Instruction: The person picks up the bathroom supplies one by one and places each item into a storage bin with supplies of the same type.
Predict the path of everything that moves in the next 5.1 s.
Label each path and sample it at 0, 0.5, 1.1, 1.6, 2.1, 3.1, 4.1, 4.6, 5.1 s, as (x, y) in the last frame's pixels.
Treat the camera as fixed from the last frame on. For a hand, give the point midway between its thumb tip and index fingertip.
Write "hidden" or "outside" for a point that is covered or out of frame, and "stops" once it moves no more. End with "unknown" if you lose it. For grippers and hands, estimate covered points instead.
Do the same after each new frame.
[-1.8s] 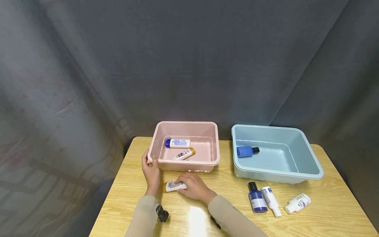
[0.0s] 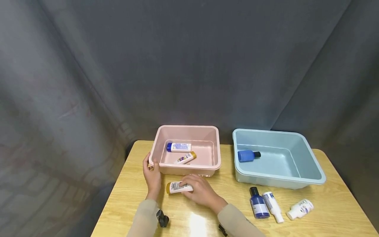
white sunscreen bottle with orange cap: (179, 188) (181, 186) (184, 183) (185, 177) (188, 169) (194, 158) (195, 155) stops
right hand: (182, 192) (184, 191) (186, 187) (188, 181) (190, 173) (196, 161) (198, 155) stops

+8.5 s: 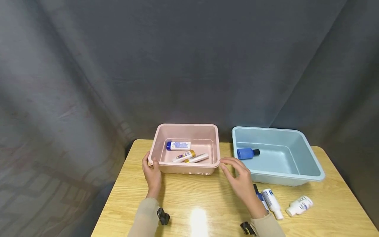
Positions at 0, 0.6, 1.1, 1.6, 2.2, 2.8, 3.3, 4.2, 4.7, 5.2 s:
left hand: (153, 157) (151, 154) (149, 154) (154, 156) (162, 159) (178, 157) (191, 158) (213, 160) (226, 164) (241, 170)
right hand: (224, 166) (234, 171) (244, 175) (251, 180) (261, 185) (272, 189) (277, 192) (288, 195) (295, 197) (301, 199)

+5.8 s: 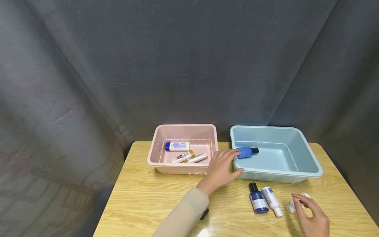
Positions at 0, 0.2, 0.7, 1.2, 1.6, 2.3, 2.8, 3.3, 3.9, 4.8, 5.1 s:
small white Dove bottle: (297, 204) (297, 204) (297, 204) (297, 204) (297, 204) (297, 204) (297, 204) (295, 200) (294, 199) (301, 196) (303, 194)
right hand: (300, 199) (300, 199) (303, 199) (307, 200) (311, 201) (316, 197) (313, 197) (310, 196) (307, 197) (318, 195) (321, 193)

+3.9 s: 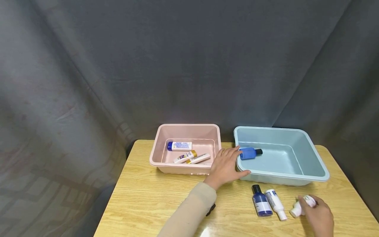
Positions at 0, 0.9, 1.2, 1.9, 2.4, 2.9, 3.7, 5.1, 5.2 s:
small white Dove bottle: (303, 206) (312, 204) (315, 202) (326, 195) (328, 185) (326, 176) (318, 168) (309, 166) (308, 166)
right hand: (312, 200) (324, 199) (327, 197) (340, 188) (342, 178) (340, 169) (329, 162) (318, 163) (317, 164)

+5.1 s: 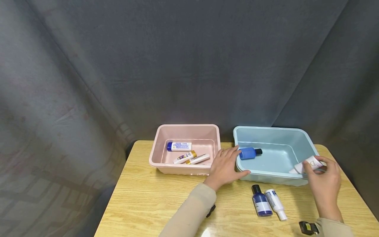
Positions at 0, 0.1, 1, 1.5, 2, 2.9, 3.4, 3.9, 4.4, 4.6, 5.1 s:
small white Dove bottle: (306, 166) (305, 166) (300, 168) (283, 159) stops
right hand: (317, 163) (316, 164) (311, 167) (312, 167) (321, 169) (315, 181) (307, 188) (299, 192) (290, 194) (287, 195) (286, 197)

